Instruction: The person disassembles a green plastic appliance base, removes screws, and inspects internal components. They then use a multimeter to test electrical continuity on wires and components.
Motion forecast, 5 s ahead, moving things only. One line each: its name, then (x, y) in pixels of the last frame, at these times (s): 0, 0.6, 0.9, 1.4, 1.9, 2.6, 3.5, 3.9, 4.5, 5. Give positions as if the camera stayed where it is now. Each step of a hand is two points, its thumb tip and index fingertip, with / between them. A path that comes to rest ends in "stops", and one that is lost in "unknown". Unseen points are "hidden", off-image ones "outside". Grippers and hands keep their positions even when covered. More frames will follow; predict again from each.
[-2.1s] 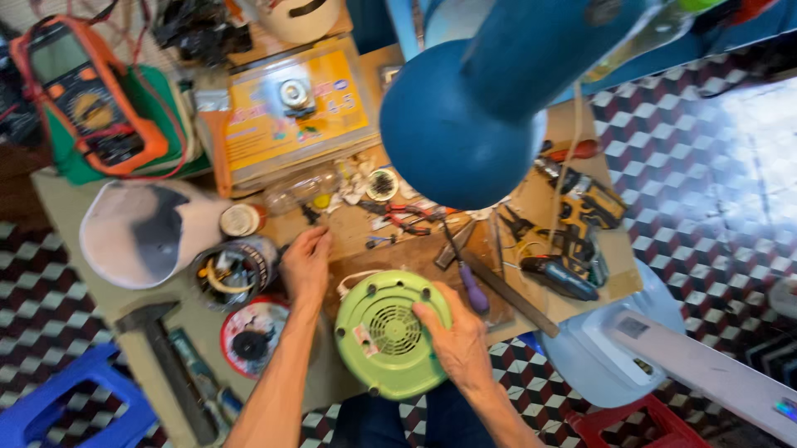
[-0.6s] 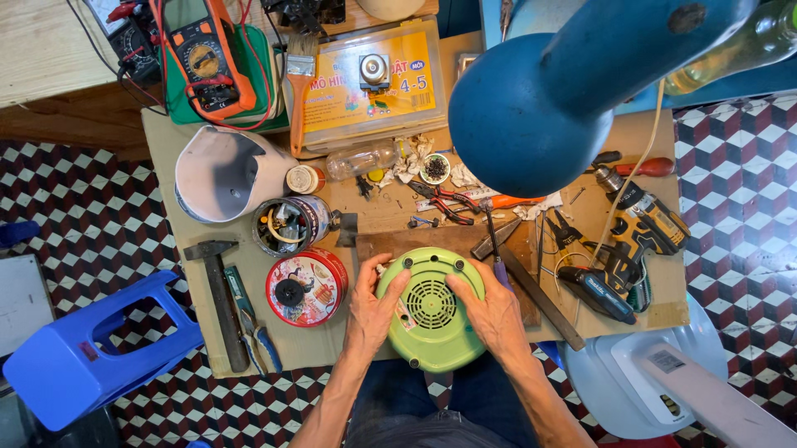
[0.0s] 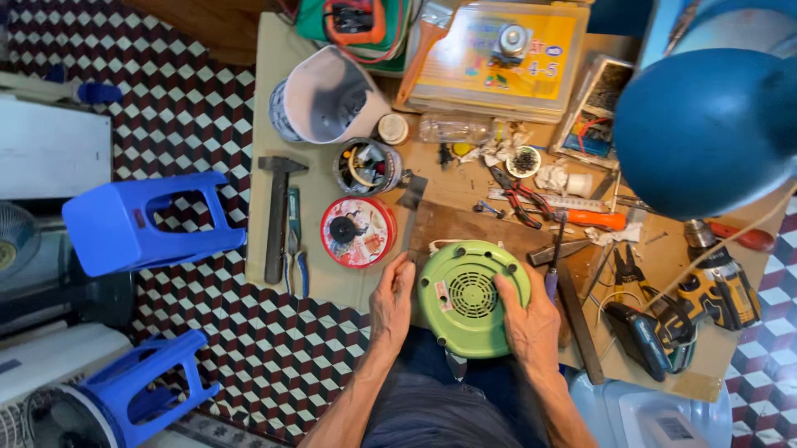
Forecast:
purple-handled screwdriver: (553, 269) (553, 269) (553, 269) (553, 269) (561, 278) (545, 331) (519, 339) (523, 347) (547, 327) (533, 305)
small metal screw: hidden hidden hidden hidden hidden (484, 223) (466, 249) (476, 252) hidden hidden
left hand: (408, 267)/(401, 252) (363, 234)/(358, 226) (380, 224)/(379, 222) (446, 227)/(455, 214) (443, 222)/(455, 225) (474, 220)/(482, 231) (460, 238)/(472, 248) (467, 245)/(481, 250) (456, 255)/(477, 259) (473, 272)/(467, 227)
right hand: (502, 280)/(515, 264) (501, 278)/(515, 266) (498, 278)/(511, 263) (552, 298)/(564, 293) (548, 293)/(566, 293) (544, 356)/(553, 326) (520, 369)/(533, 337) (523, 382)/(547, 369) (548, 346)/(580, 338) (527, 315)/(556, 302)

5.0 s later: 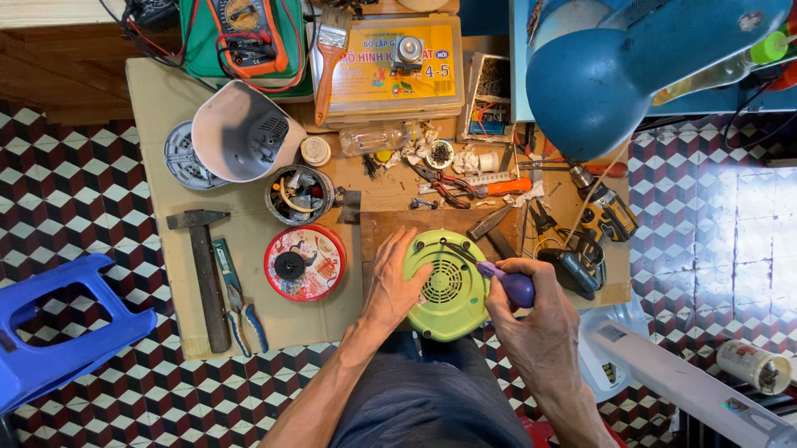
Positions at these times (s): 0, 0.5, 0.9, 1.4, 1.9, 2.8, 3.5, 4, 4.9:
purple-handled screwdriver: (494, 274) (474, 259) (465, 264) (463, 278) (468, 256) (462, 256) (530, 284) (521, 262) (279, 329)
left hand: (428, 266)/(411, 228) (423, 267)/(380, 223) (424, 267)/(384, 228) (425, 267)/(384, 228) (425, 266)/(387, 226) (442, 256)/(433, 222) (448, 261)/(451, 246) (453, 256)/(459, 243) (350, 286)/(348, 267)
right hand: (492, 285)/(512, 265) (462, 265)/(479, 248) (451, 273)/(464, 256) (451, 290)/(457, 268) (449, 264)/(479, 252) (461, 264)/(474, 252) (525, 285)/(549, 273) (502, 261)/(529, 238) (561, 241)/(562, 217)

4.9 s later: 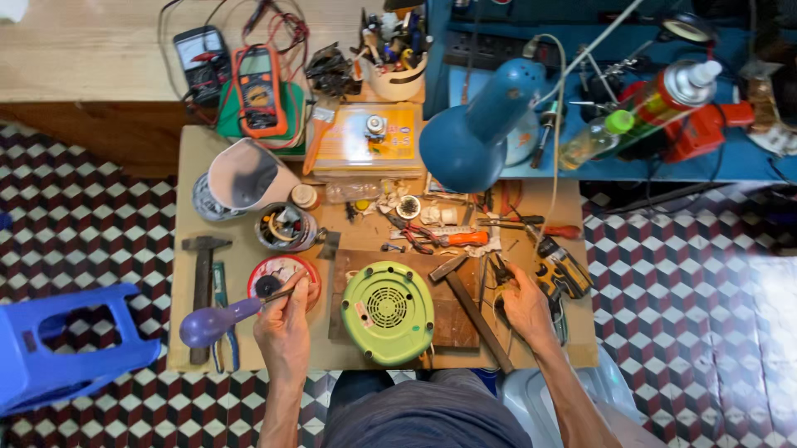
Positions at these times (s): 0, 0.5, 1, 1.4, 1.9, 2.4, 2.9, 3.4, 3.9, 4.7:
purple-handled screwdriver: (237, 311) (204, 412) (153, 362) (238, 301) (315, 294) (396, 285) (409, 303) (409, 329) (365, 360) (332, 342)
left hand: (301, 285)/(304, 273) (259, 355)/(262, 341) (211, 324)/(219, 310) (242, 290)/(250, 268) (308, 280)/(317, 257) (381, 281)/(387, 270) (394, 297)/(395, 277) (403, 313)/(410, 290) (400, 307)/(399, 289) (357, 292)/(357, 280)
right hand: (506, 280)/(509, 260) (358, 271)/(357, 250) (251, 300)/(252, 291) (270, 271)/(269, 244) (332, 271)/(334, 233) (371, 283)/(385, 263) (404, 307)/(413, 271) (415, 347)/(421, 306) (376, 372)/(368, 336) (488, 128)/(520, 107)

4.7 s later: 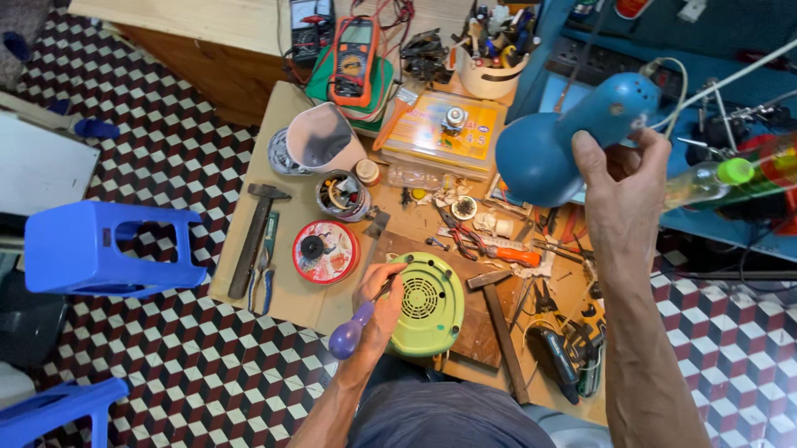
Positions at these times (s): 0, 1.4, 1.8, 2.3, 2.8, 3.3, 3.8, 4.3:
purple-handled screwdriver: (361, 319) (355, 310) (356, 320) (387, 317) (376, 314) (380, 299) (379, 300) (393, 297)
blue desk lamp: (569, 143) (494, 222) (485, 233) (486, 228) (472, 221) (494, 204) (600, 96) (553, 157)
left hand: (398, 278)/(400, 266) (397, 283)/(396, 267) (379, 267)/(376, 254) (411, 259)/(406, 242) (407, 261)/(398, 239) (410, 261)/(405, 243) (411, 264)/(406, 247) (425, 265)/(421, 248)
right hand: (582, 141)/(623, 127) (464, 227)/(498, 184) (459, 243)/(490, 195) (460, 240)/(494, 198) (446, 237)/(477, 193) (468, 214)/(499, 171) (608, 73)/(616, 63) (532, 153)/(574, 122)

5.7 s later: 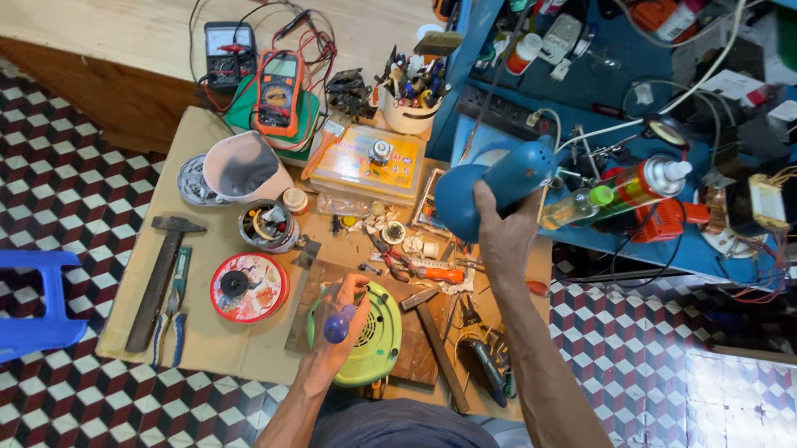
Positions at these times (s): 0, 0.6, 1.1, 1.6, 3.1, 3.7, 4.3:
purple-handled screwdriver: (340, 322) (347, 315) (393, 283) (388, 283) (363, 286) (373, 283) (357, 283)
left hand: (366, 297)/(362, 283) (363, 300)/(359, 288) (363, 290)/(364, 273) (364, 290)/(364, 271) (363, 300)/(343, 263) stops
right hand: (478, 185)/(519, 162) (341, 338)/(348, 286) (373, 284)/(386, 267) (367, 282)/(379, 265) (353, 288)/(361, 273) (359, 290)/(367, 276) (343, 293)/(359, 274)

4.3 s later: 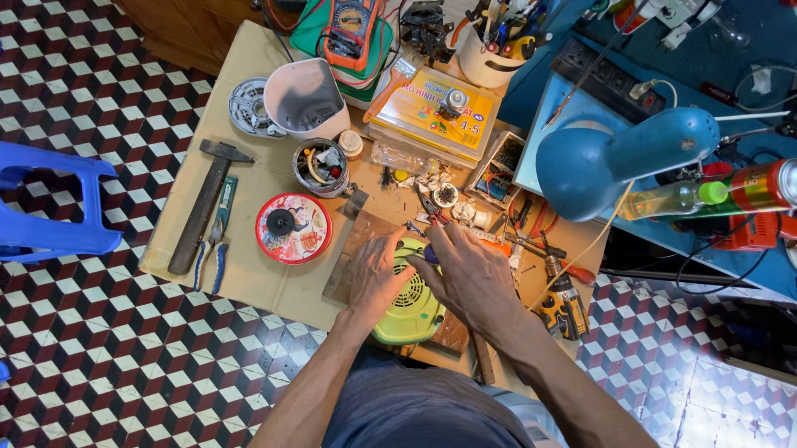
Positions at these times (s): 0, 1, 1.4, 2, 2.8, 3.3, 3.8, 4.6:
green plastic appliance base: (406, 292) (385, 295) (375, 285) (378, 290) (379, 291) (389, 288) stops
left hand: (415, 269)/(403, 228) (420, 257)/(424, 248) (423, 256)/(430, 249) (424, 260)/(427, 253) (412, 270)/(422, 239) (404, 277)/(414, 238) stops
right hand: (414, 261)/(433, 243) (412, 256)/(422, 236) (415, 253)/(439, 245) (416, 256)/(443, 239) (425, 259)/(461, 267) (408, 236)/(443, 238) (421, 244)/(450, 247) (409, 255)/(434, 235)

